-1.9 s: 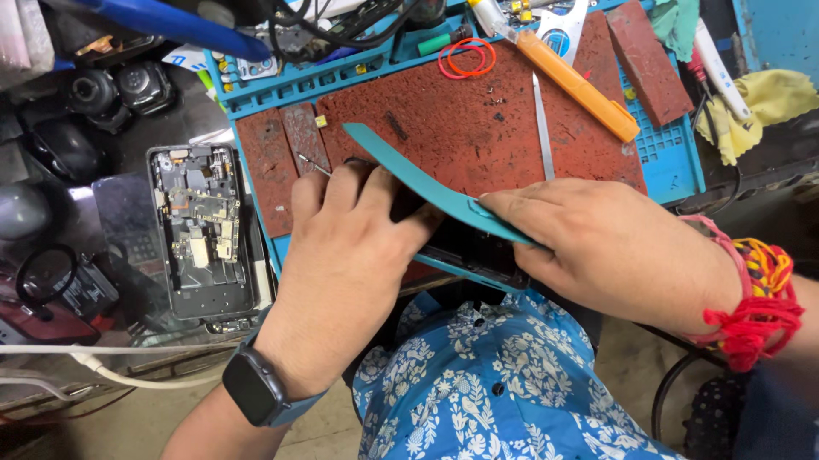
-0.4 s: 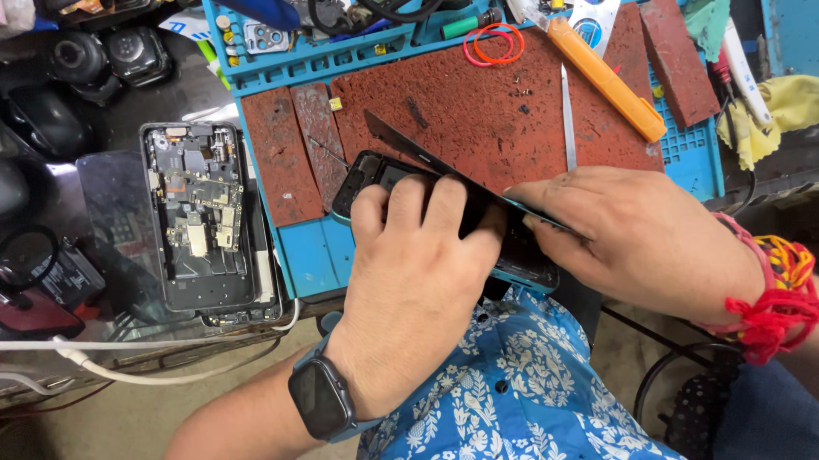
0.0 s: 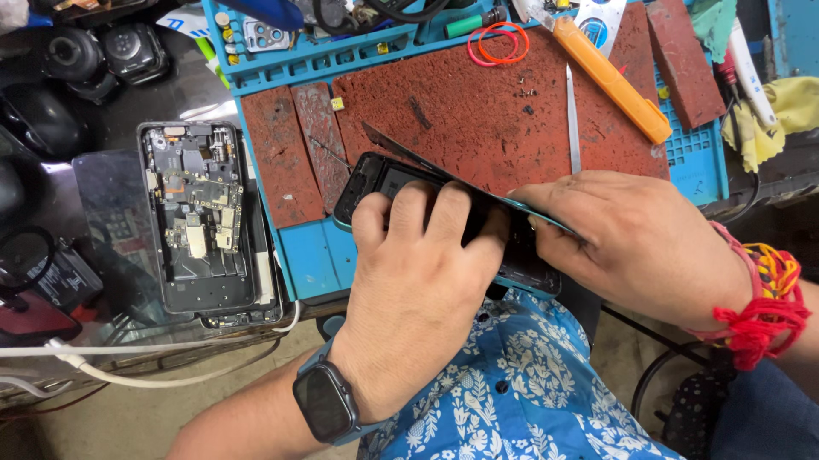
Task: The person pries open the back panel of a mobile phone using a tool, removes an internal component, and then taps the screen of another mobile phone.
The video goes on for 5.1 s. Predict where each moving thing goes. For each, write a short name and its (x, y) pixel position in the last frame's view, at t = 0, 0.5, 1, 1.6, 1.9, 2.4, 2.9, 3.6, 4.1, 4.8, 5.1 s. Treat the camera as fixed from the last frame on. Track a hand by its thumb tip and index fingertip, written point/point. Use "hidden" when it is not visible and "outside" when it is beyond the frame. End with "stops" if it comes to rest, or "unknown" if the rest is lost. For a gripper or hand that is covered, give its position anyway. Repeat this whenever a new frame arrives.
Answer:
right hand: (538, 240)/(521, 197) (538, 235)/(521, 196) (542, 234)/(522, 196) (542, 234)/(524, 191) (545, 234)/(527, 191) (545, 233)/(527, 191) (525, 238)/(515, 200) (525, 228)/(524, 201) (530, 225)/(527, 200) stops

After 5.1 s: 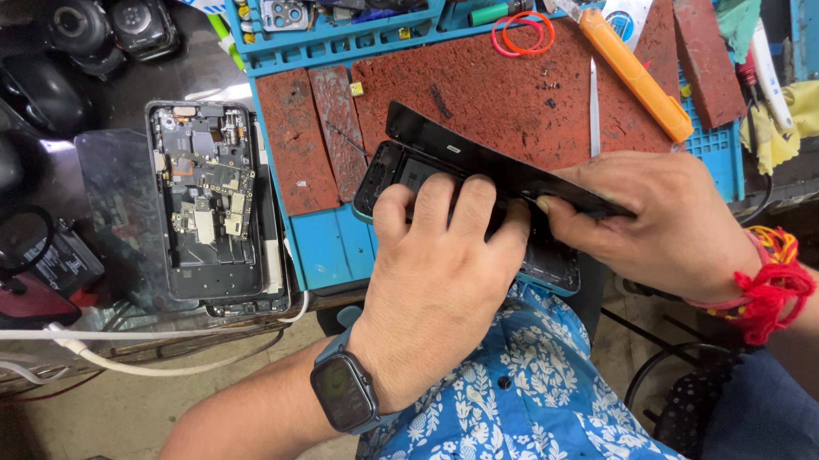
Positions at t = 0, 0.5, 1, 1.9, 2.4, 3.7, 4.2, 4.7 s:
teal phone back panel: (504, 166) (503, 168) (504, 166) (499, 184) (506, 173) (509, 156) stops
right hand: (550, 215)/(547, 188) (548, 217)/(547, 188) (550, 216)/(549, 190) (540, 222)/(529, 185) (543, 218)/(541, 193) (546, 212)/(563, 208) (547, 209)/(560, 203) (553, 214)/(554, 196)

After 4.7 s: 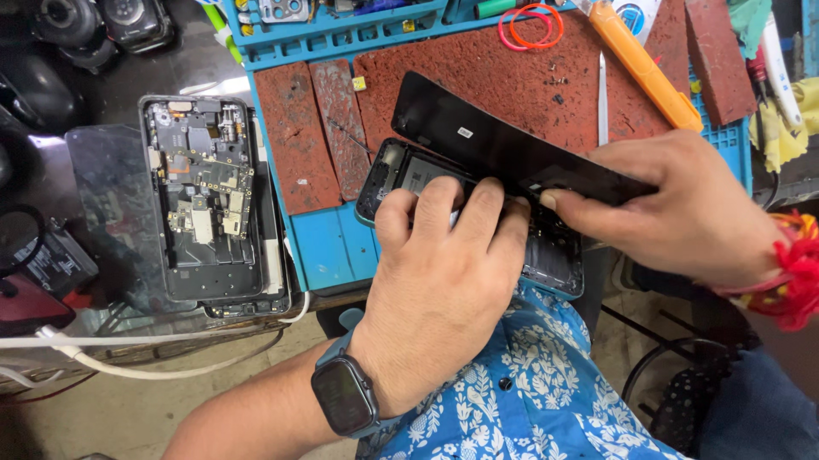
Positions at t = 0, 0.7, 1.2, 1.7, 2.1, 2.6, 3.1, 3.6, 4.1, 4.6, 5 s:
teal phone back panel: (517, 147) (519, 144) (518, 144) (520, 133) (522, 131) (524, 134) (522, 128) (525, 123) (514, 119) (509, 120) (516, 134)
left hand: (498, 254)/(515, 200) (496, 256)/(515, 203) (494, 258)/(517, 206) (494, 259)/(519, 204) (489, 257)/(519, 207) (478, 269)/(525, 213) (470, 282)/(528, 231) (470, 290)/(516, 238) (470, 287)/(513, 237) (515, 311)/(510, 232) (528, 318)/(507, 211)
right hand: (559, 209)/(560, 190) (575, 211)/(590, 208) (577, 212)/(586, 209) (572, 204)/(595, 205) (576, 200)/(579, 191) (577, 206)/(581, 180) (584, 177)/(592, 181) (588, 167)/(575, 132) (576, 162)/(585, 117) (570, 166)/(585, 120) (532, 169)/(563, 138)

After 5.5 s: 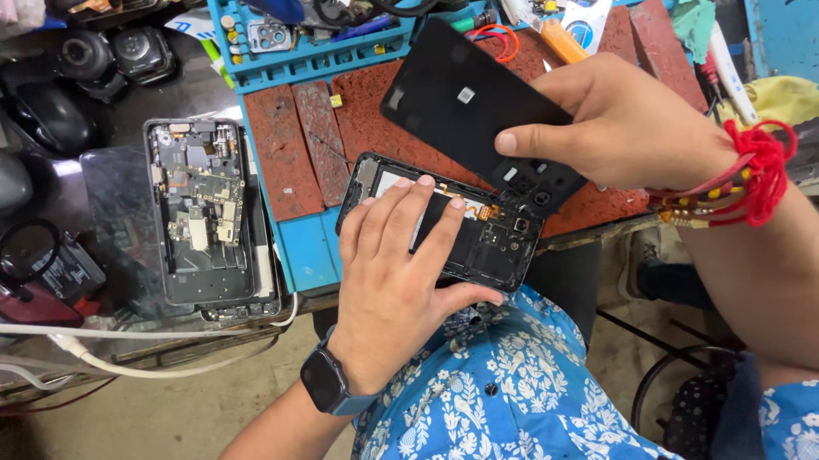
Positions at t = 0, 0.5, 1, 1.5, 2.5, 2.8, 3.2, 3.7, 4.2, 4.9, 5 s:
teal phone back panel: (493, 118) (525, 103) outside (733, 104) (543, 99) (523, 137) (482, 206) (514, 141) (484, 87) (494, 89) (494, 89)
teal-framed phone body: (439, 224) (440, 222) (445, 221) (451, 226) (450, 235) (463, 223) (470, 218) (470, 218) (470, 218) (446, 220) (419, 236)
small square camera module: (521, 225) (521, 225) (521, 225) (521, 225) (525, 228) (540, 190) (542, 187) (545, 182) (545, 182) hidden hidden
left hand: (496, 298)/(457, 203) (494, 296)/(455, 202) (496, 295)/(458, 200) (473, 296)/(437, 212) (420, 268)/(369, 217) (450, 264)/(385, 219) (453, 271)/(359, 211) (398, 244)/(338, 175) (474, 294)/(449, 181) (455, 334)/(452, 197) (428, 313)/(444, 193)
right hand: (506, 149)/(510, 144) (535, 151)/(533, 139) (683, 124)/(677, 93) (730, 113)/(730, 64) (581, 150)/(614, 52) (598, 135)/(602, 129) (551, 217)/(536, 221) (595, 159)/(597, 139) (568, 103)/(545, 89) (686, 150)/(721, 106) (682, 168)/(719, 118)

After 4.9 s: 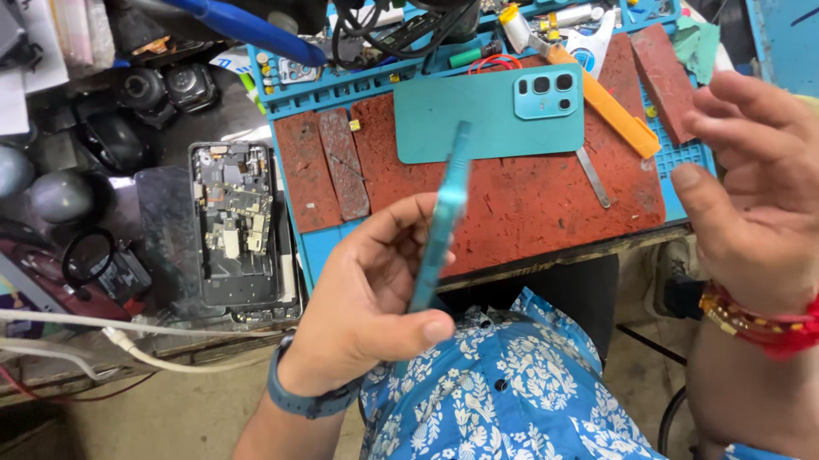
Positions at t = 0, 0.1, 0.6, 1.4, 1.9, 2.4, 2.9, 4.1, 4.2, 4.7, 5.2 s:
teal-framed phone body: (442, 224) (418, 238) (425, 234) (430, 254) (442, 244) (444, 256) (446, 246) (410, 305) (405, 310) (410, 334) (413, 334)
small square camera module: hidden hidden hidden hidden hidden hidden hidden (340, 331) (333, 328) (392, 347) hidden
left hand: (442, 321)/(451, 206) (420, 302)/(445, 203) (378, 252)/(464, 197) (407, 329)/(467, 204) (442, 280)/(418, 168) (437, 242)/(433, 216) (448, 235)/(441, 194) (291, 237)/(349, 225) (302, 236)/(345, 247) (396, 249)/(421, 267) (402, 260)/(427, 270)
right hand: (676, 168)/(704, 127) (671, 185)/(701, 138) (496, 396)/(484, 329) (508, 381)/(535, 251) (465, 327)/(509, 201) (455, 318)/(502, 216) (458, 284)/(510, 206) (439, 355)/(446, 356) (440, 364)/(424, 367) (411, 370)/(407, 333) (423, 366)/(416, 333)

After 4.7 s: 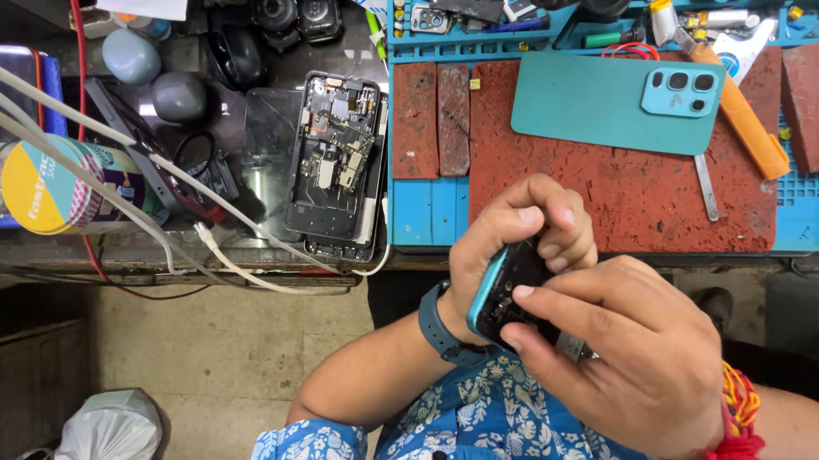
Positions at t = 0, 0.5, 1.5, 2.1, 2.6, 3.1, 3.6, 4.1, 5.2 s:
teal-framed phone body: (525, 294) (525, 296) (524, 301) (524, 304) (575, 234) (568, 217) (574, 233) (573, 232) (485, 251)
small square camera module: (507, 300) hidden hidden (483, 303) hidden hidden hidden hidden (537, 135)
left hand: (529, 211)/(552, 233) (535, 222)/(556, 239) (534, 216)/(557, 235) (504, 192)/(523, 214) (503, 157)/(559, 157) (470, 137)/(552, 137) (497, 135)/(568, 139) (496, 134)/(564, 136) (441, 137)/(497, 157)
right hand: (511, 330)/(527, 290) (522, 330)/(531, 295) (538, 341)/(530, 323) (541, 357)/(569, 293) (637, 291)/(637, 251) (623, 292)/(614, 214) (580, 339)/(568, 226) (569, 342)/(568, 227) (487, 341)/(507, 254)

